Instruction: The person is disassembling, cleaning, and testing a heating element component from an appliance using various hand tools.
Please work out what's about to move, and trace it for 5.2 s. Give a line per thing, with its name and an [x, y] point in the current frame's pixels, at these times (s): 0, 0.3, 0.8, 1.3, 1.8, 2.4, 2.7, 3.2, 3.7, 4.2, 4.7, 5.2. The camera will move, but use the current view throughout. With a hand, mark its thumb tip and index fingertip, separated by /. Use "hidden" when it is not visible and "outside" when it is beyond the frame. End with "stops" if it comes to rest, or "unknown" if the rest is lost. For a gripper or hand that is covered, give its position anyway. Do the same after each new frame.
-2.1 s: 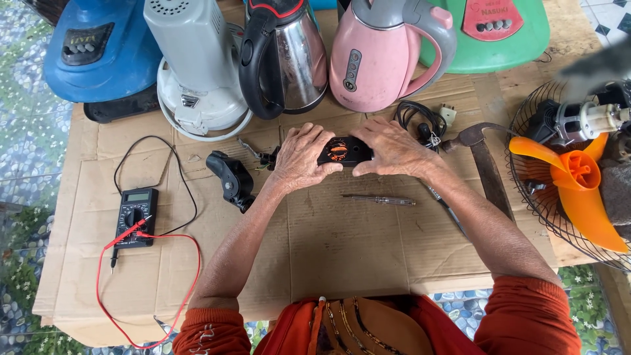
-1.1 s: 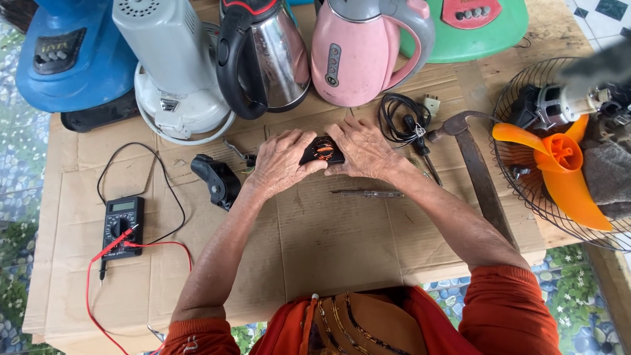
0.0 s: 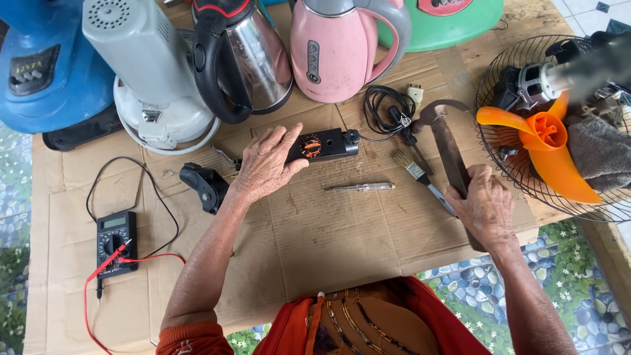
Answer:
claw hammer with wooden handle: [454, 163] [454, 158] [365, 169] [359, 162] [361, 175] [366, 175] [363, 176] [363, 175] [323, 178] [319, 173] [363, 167] [366, 169]
left hand: [308, 161]/[298, 126] [310, 162]/[295, 138] [310, 168]/[297, 139] [308, 169]/[295, 141] [307, 168]/[295, 142] [305, 172]/[291, 132] [299, 175]/[285, 142] [298, 171]/[285, 143] [297, 171]/[280, 143] [299, 170]/[280, 143] [295, 166]/[284, 140] [314, 173]/[302, 131]
right hand: [452, 189]/[474, 177] [454, 186]/[473, 172] [388, 210]/[386, 174] [377, 205]/[379, 169] [383, 218]/[383, 184] [383, 215]/[383, 181] [384, 214]/[382, 182] [382, 214]/[382, 182] [346, 213]/[341, 180] [341, 206]/[335, 174] [380, 206]/[384, 171] [386, 211]/[386, 177]

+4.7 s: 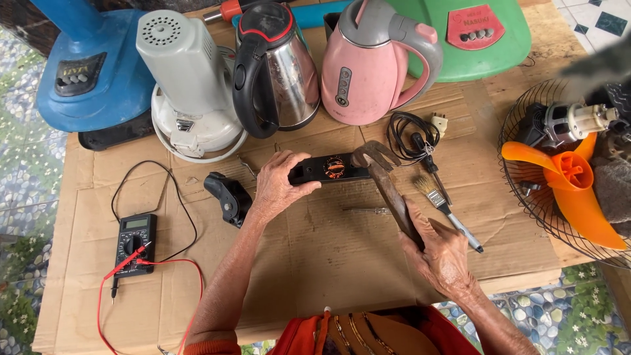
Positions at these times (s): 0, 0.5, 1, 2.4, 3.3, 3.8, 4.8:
claw hammer with wooden handle: [388, 192] [396, 196] [489, 241] [538, 209] stops
black-handled screwdriver: [433, 173] [433, 173] [433, 173] [433, 173] [433, 173] [433, 173] [479, 186]
coiled black power cord with plug: [413, 135] [413, 135] [413, 135] [409, 136] [417, 127] [418, 121] [423, 124]
left hand: [318, 184]/[310, 159] [336, 192]/[328, 151] [337, 189]/[332, 158] [340, 186]/[335, 157] stops
right hand: [402, 232]/[409, 198] [406, 237]/[409, 203] [479, 266]/[467, 235] [424, 164]/[413, 136] [430, 151]/[432, 144] [427, 143]/[426, 123] [473, 187]/[476, 177]

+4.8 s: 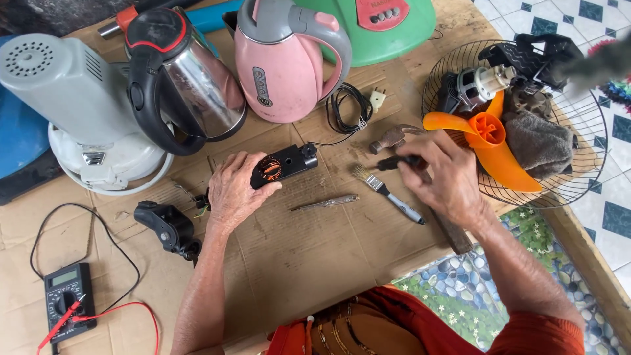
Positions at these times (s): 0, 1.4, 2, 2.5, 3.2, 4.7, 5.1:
small paintbrush with grey handle: [386, 193] [386, 193] [386, 193] [386, 193] [404, 180] [340, 177] [341, 186]
black-handled screwdriver: [402, 163] [320, 217] [286, 251] stops
clear tester screwdriver: [328, 202] [315, 210] [306, 224] stops
right hand: [400, 164]/[400, 154] [325, 230]/[327, 209] [399, 222]/[408, 204] [439, 215]/[438, 208] [408, 188]/[416, 185] [361, 180]/[352, 185] [351, 192]/[344, 191]

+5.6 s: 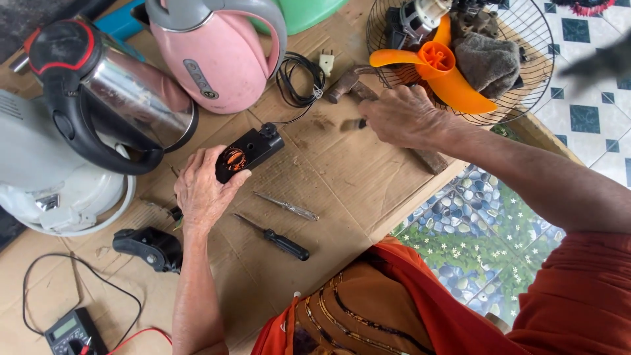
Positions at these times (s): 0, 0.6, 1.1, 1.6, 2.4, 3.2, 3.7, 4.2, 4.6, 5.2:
black heating element component with copper coil: [235, 159] [235, 161] [236, 159] [236, 159] [233, 159] [234, 162] [232, 164] [234, 169] [239, 178] [242, 179]
small paintbrush with grey handle: [363, 123] [433, 164] [430, 181] [371, 144] [364, 182] [374, 129] [369, 127] stops
black-handled screwdriver: [276, 239] [276, 239] [276, 239] [276, 239] [276, 239] [276, 239] [267, 238] [291, 198] [340, 152] hidden
left hand: [250, 173]/[223, 149] [250, 172]/[224, 150] [251, 171]/[225, 148] [251, 172]/[225, 149] [247, 174]/[224, 150] [250, 174]/[225, 152] [246, 178]/[223, 154] [250, 183]/[224, 159] [252, 193]/[227, 169] [254, 194]/[232, 170]
right hand: [373, 122]/[378, 128] [435, 145]/[459, 157] [426, 186]/[445, 180] [393, 146]/[390, 150] [380, 176]/[385, 185] [381, 137]/[380, 125] [273, 266]/[255, 218] [306, 207]/[290, 197] [344, 160]/[335, 144] [286, 177]/[248, 148]

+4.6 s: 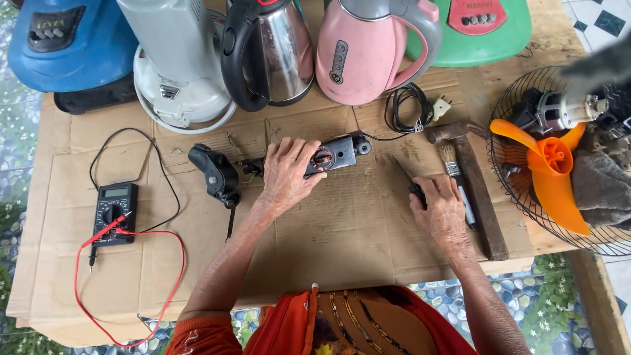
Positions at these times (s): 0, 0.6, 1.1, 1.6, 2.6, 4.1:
black heating element component with copper coil: [321, 158] [324, 161] [324, 155] [323, 153] [315, 134] [315, 131]
left hand: [322, 177]/[318, 145] [323, 178]/[322, 148] [322, 179]/[319, 133] [316, 174]/[308, 142] [311, 152]/[300, 124] [309, 153]/[298, 120]
right hand: [413, 196]/[415, 178] [360, 181]/[347, 138] [352, 171]/[342, 137] [350, 171]/[341, 136] [315, 106]/[331, 119] [322, 113]/[325, 113]

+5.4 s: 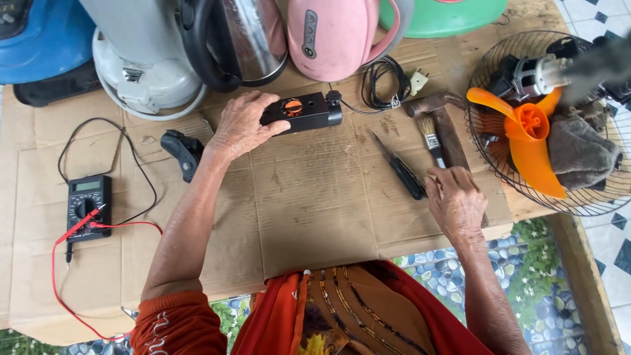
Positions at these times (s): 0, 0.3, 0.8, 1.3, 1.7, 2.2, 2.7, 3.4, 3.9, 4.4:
small paintbrush with grey handle: [436, 153] [438, 153] [434, 154] [415, 155] [264, 181] [346, 170] [284, 169] [305, 191] [337, 147] [363, 138]
left hand: [286, 126]/[278, 100] [288, 126]/[280, 99] [289, 125]/[280, 98] [288, 132]/[282, 101] [294, 127]/[289, 95] [293, 127]/[289, 93] [287, 133]/[282, 99] [286, 136]/[282, 103] stops
right hand: [429, 180]/[430, 173] [446, 176]/[448, 171] [431, 179]/[440, 171] [427, 179]/[424, 160] [279, 197]/[269, 187] [354, 175]/[342, 170] [300, 180]/[294, 181] [338, 199]/[323, 197] [365, 158]/[351, 157] [391, 144]/[379, 143]

